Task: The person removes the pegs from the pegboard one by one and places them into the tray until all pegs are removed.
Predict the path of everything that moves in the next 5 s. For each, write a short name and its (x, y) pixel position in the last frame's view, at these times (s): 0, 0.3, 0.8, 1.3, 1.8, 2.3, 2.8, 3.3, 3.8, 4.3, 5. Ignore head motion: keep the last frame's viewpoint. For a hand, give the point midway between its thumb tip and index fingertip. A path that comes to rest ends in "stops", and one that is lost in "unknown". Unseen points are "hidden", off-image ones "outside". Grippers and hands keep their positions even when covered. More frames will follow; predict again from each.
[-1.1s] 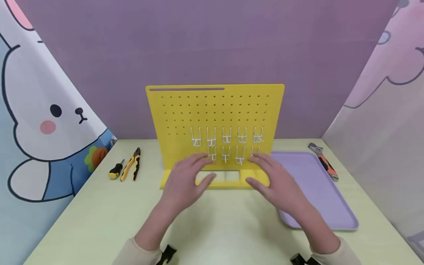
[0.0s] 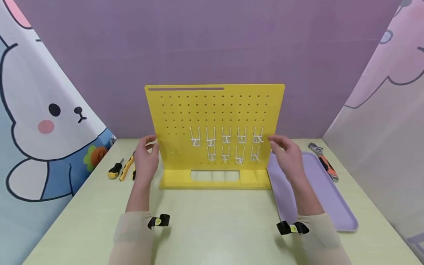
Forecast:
white wire peg hook: (258, 137) (258, 137) (258, 137) (257, 138) (258, 138) (258, 138) (258, 138) (260, 138) (261, 139) (270, 147) (277, 164)
left hand: (155, 140) (156, 138) (160, 144) stops
right hand: (269, 140) (266, 138) (263, 137) (262, 138) (259, 141) (260, 140) (261, 140) (262, 138) (263, 141) (271, 149) (278, 166)

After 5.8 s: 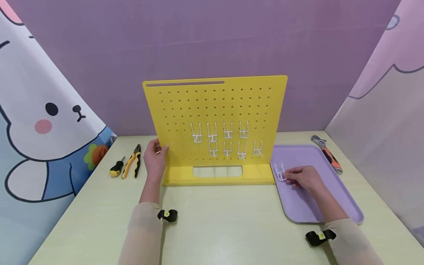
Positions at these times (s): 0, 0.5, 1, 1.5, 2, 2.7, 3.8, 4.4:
right hand: (284, 175) (283, 177) (283, 178) (288, 167) (280, 149) (260, 136) (246, 133) (245, 134)

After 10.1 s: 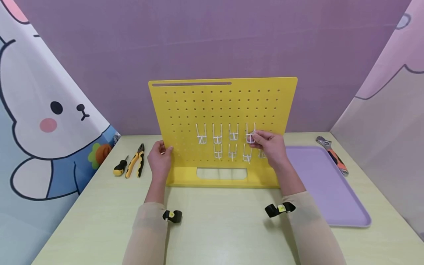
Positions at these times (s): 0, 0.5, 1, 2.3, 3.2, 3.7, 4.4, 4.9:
white wire peg hook: (250, 135) (250, 133) (252, 133) (288, 149) (299, 162) (298, 170) (297, 177) (296, 177)
right hand: (251, 134) (250, 136) (252, 132) (289, 147) (300, 161) (299, 169) (299, 177) (298, 178)

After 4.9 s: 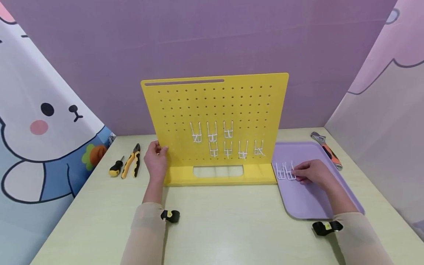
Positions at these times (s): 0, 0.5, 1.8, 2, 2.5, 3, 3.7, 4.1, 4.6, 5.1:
right hand: (292, 173) (292, 173) (268, 139) (259, 137) (242, 131) (234, 128) (232, 130) (230, 133) (231, 132) (237, 134)

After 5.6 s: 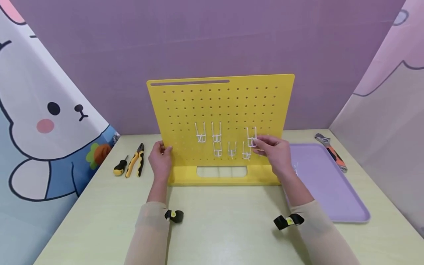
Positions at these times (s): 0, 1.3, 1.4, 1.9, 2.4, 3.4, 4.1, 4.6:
white wire peg hook: (252, 139) (290, 155) (292, 156) (305, 162) (307, 168) (303, 175) stops
right hand: (254, 139) (292, 155) (295, 156) (308, 161) (307, 169) (307, 175) (310, 172) (317, 163)

